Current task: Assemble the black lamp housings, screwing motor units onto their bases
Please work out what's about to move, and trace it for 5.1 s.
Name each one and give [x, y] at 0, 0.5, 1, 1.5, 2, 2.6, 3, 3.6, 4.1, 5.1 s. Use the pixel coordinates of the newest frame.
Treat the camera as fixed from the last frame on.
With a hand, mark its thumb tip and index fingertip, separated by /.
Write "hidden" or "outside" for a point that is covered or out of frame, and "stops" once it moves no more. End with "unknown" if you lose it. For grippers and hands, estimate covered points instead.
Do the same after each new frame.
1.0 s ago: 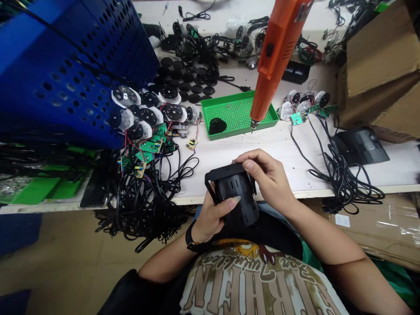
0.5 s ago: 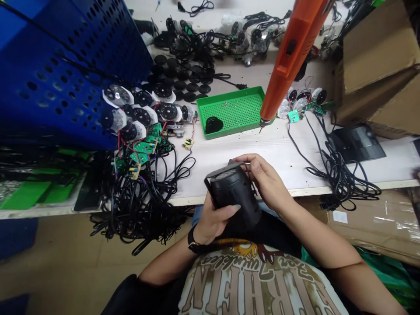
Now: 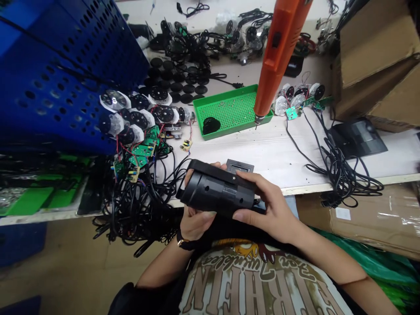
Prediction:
black lamp housing: [220, 191] [245, 223] [253, 229] [252, 233] [251, 228] [247, 225] [234, 216] [226, 213] [228, 215] [248, 225]
left hand: [212, 211]/[201, 165] [247, 242]/[242, 207] [257, 246]/[254, 216] [261, 247]/[260, 220] [250, 246]/[247, 217] [249, 241]/[243, 221] [219, 206]/[224, 198] [205, 194]/[217, 191] [221, 231]/[208, 189] [254, 244]/[242, 219]
right hand: [231, 216]/[233, 175] [260, 215]/[253, 201] [274, 212]/[262, 213] [262, 223]/[257, 219] [284, 211]/[261, 207] [275, 203]/[256, 204] [277, 191]/[247, 190] [257, 212]/[250, 204] [267, 202]/[266, 210] [300, 202]/[264, 190]

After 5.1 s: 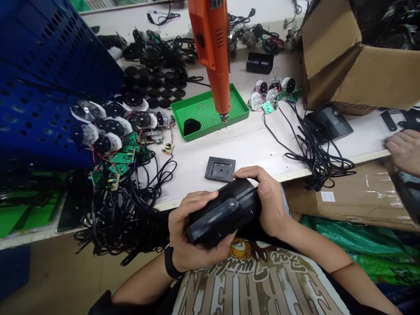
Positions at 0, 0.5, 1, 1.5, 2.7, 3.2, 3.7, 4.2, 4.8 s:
black lamp housing: [223, 213] [226, 208] [232, 193] [386, 145] [360, 126] [375, 122] hidden hidden hidden
motor unit with circuit board and cord: hidden hidden hidden hidden hidden [256, 98] [254, 106] [243, 175] [215, 165]
left hand: [232, 231]/[210, 204] [235, 221]/[204, 193] [244, 211]/[210, 164] [230, 173]/[231, 149] [232, 170]/[235, 164] [217, 171]/[214, 162] [214, 168]/[215, 159] [245, 176]/[235, 142] [229, 179]/[213, 148]
right hand: [263, 183]/[237, 179] [257, 178]/[237, 177] [250, 175]/[241, 170] outside/[392, 141] [376, 115]/[382, 117] [263, 126]/[260, 118] [278, 112]/[275, 103] [269, 115]/[268, 125] [224, 166]/[219, 153]

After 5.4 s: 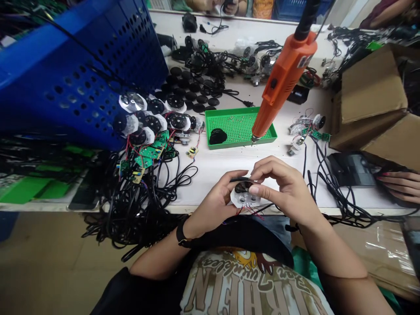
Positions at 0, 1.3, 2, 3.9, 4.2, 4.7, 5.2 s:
motor unit with circuit board and cord: [244, 193] [192, 161] [206, 177] hidden [153, 102] stops
motor unit with circuit board and cord: [295, 145] [295, 145] [295, 145] [295, 145] [295, 145] [298, 145] [308, 130]
left hand: [253, 210]/[248, 175] [200, 164]/[197, 148] [214, 179]/[211, 166] unknown
right hand: [247, 188]/[252, 184] [262, 208]/[258, 194] [278, 162]/[271, 163] [191, 241]/[174, 232] [218, 219]/[204, 212] [302, 151]/[303, 145] [340, 109]/[340, 108]

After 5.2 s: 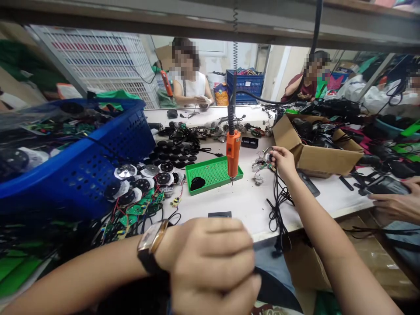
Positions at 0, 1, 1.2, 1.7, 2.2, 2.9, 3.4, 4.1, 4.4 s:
motor unit with circuit board and cord: [260, 164] [233, 204] [232, 214] [233, 213] [230, 212] [220, 232] [209, 242] stops
black perforated disc: hidden [232, 200] [233, 210] [232, 205] [229, 206] [222, 225] [208, 235] [204, 232] [203, 233]
left hand: outside/[284, 300] [230, 184]/[241, 208] [222, 191]/[239, 217] [226, 197]/[242, 218] [220, 199]/[239, 213] [220, 202]/[226, 241] [224, 218]/[228, 234] [223, 216]/[216, 243] [223, 215]/[219, 241]
right hand: [270, 149]/[272, 148] [265, 194]/[260, 180] [235, 216]/[232, 206] [239, 204]/[239, 208] [236, 206]/[235, 209] [226, 229]/[225, 221] [207, 235]/[218, 234] [208, 228]/[213, 231] [207, 228]/[213, 230]

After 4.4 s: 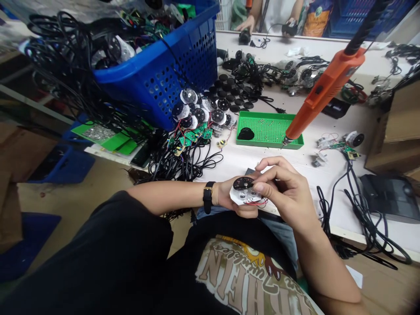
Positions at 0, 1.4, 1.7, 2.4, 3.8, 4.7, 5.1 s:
motor unit with circuit board and cord: [245, 192] [243, 199] [244, 198] [256, 187] [256, 179] stops
orange electric screwdriver: [324, 94] [324, 94] [324, 94] [324, 94] [327, 87] [318, 141] [295, 148]
black perforated disc: [243, 184] [243, 192] [244, 191] [257, 186] [257, 177] stops
right hand: [252, 182]/[255, 187] [246, 191]/[255, 197] [246, 193]/[256, 198] [289, 212]/[291, 197] [294, 111]/[305, 94] [292, 161]/[287, 148] [286, 163]/[278, 138]

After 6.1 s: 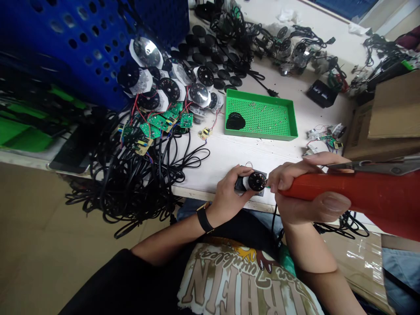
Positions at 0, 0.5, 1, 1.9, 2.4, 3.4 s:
orange electric screwdriver: [358, 194] [387, 187] [419, 184] [398, 110] [386, 99] [391, 93]
black perforated disc: [257, 181] [256, 181] [257, 181] [282, 166] [288, 156] hidden
left hand: [257, 187]/[251, 171] [260, 189]/[249, 169] [259, 191]/[246, 169] [255, 190]/[248, 171] [257, 192]/[249, 173] [257, 134]/[255, 118]
right hand: [343, 201]/[309, 163] [352, 192]/[318, 154] [386, 188]/[333, 158] [334, 125]/[329, 121] [322, 118]/[322, 115] [338, 109]/[333, 99]

